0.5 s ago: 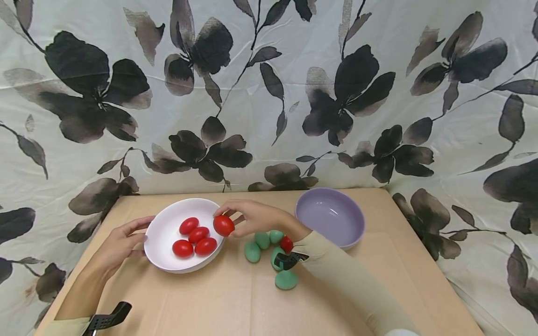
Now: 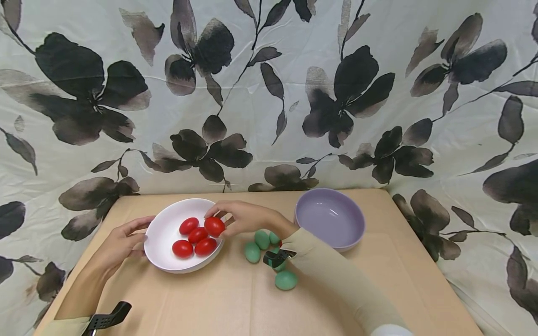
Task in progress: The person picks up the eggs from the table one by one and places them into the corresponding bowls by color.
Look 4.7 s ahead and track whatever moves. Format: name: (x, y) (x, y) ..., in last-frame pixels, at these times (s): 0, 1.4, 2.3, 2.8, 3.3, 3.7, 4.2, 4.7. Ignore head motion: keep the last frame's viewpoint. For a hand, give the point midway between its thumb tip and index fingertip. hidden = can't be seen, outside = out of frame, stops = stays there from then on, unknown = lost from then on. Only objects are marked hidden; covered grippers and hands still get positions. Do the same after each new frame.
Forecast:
red egg: (214, 226) (200, 237) (197, 237) (194, 234) (197, 231) (195, 233) (197, 238) (200, 243)
right hand: (211, 228) (195, 240) (191, 240) (189, 239) (193, 237) (192, 237) (195, 243) (204, 233)

